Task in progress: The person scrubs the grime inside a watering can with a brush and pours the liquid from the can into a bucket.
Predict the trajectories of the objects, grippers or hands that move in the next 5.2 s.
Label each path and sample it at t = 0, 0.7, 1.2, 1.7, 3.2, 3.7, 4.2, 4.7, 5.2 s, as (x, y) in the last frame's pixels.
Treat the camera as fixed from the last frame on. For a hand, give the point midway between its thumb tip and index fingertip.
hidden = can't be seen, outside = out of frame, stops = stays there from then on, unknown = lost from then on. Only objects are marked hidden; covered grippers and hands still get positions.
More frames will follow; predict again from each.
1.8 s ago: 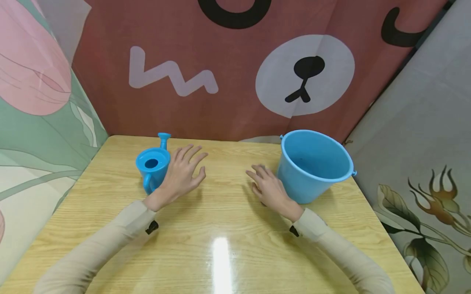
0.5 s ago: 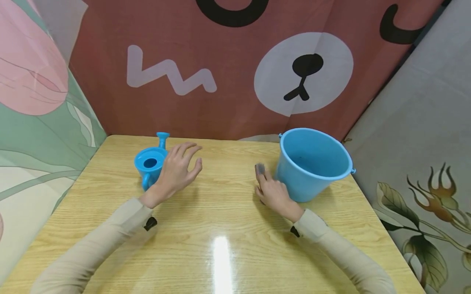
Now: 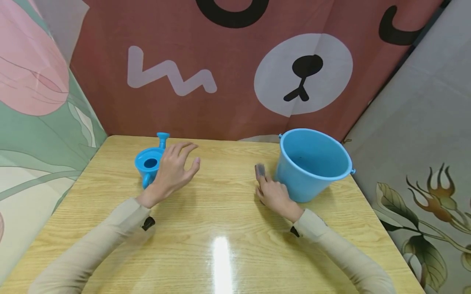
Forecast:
left hand: (199, 153) (192, 149) (188, 147) (180, 147) (163, 148) (159, 149) (153, 152) stops

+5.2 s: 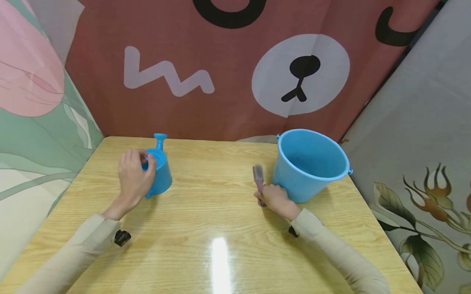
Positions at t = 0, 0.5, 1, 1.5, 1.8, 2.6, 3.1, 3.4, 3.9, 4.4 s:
left hand: (149, 156) (147, 158) (144, 160) (137, 162) (136, 165) (137, 166) (135, 171) (134, 173) (143, 180) (148, 183)
right hand: (262, 197) (262, 197) (261, 197) (262, 198) (262, 198) (264, 196) (267, 190) (267, 187) (264, 182) (263, 182)

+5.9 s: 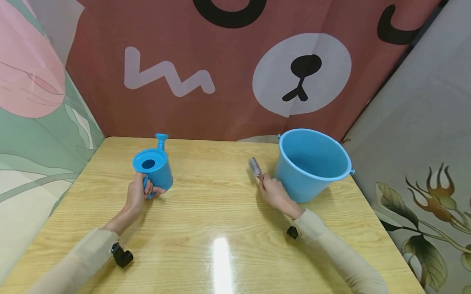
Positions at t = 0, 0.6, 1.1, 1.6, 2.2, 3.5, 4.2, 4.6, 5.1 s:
small blue watering can: (153, 169) (155, 167) (161, 166) (171, 163) (182, 161) (200, 161) (203, 161) stops
small pinkish-brown scrub brush: (259, 173) (260, 174) (260, 174) (258, 174) (255, 175) (249, 171) (244, 167) (243, 166) (240, 163)
left hand: (147, 182) (149, 180) (155, 179) (164, 178) (174, 176) (191, 174) (195, 176) (197, 178) (199, 178)
right hand: (263, 182) (264, 183) (264, 183) (263, 183) (260, 183) (255, 179) (251, 175) (250, 174) (249, 172)

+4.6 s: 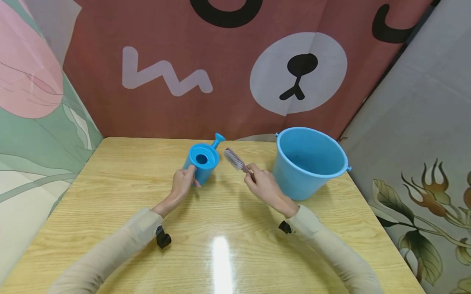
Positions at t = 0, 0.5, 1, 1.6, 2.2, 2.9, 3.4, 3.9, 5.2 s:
small pinkish-brown scrub brush: (241, 164) (238, 162) (233, 160) (230, 159) (228, 161) (224, 166) (224, 167) (222, 165) (219, 165)
left hand: (195, 177) (198, 177) (197, 175) (200, 176) (201, 177) (202, 178) stops
right hand: (248, 173) (246, 170) (242, 167) (239, 164) (238, 166) (236, 168) (236, 167) (233, 164) (234, 159)

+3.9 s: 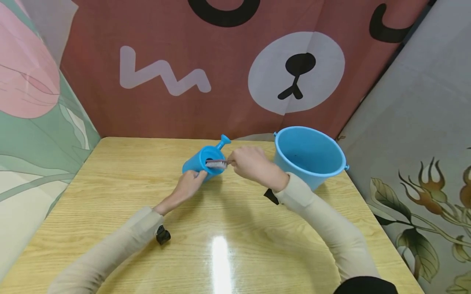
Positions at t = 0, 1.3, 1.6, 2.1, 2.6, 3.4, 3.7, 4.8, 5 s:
right hand: (231, 163) (233, 158) (235, 158) (232, 161) (223, 160) (222, 157) (223, 156) (218, 163) (218, 160)

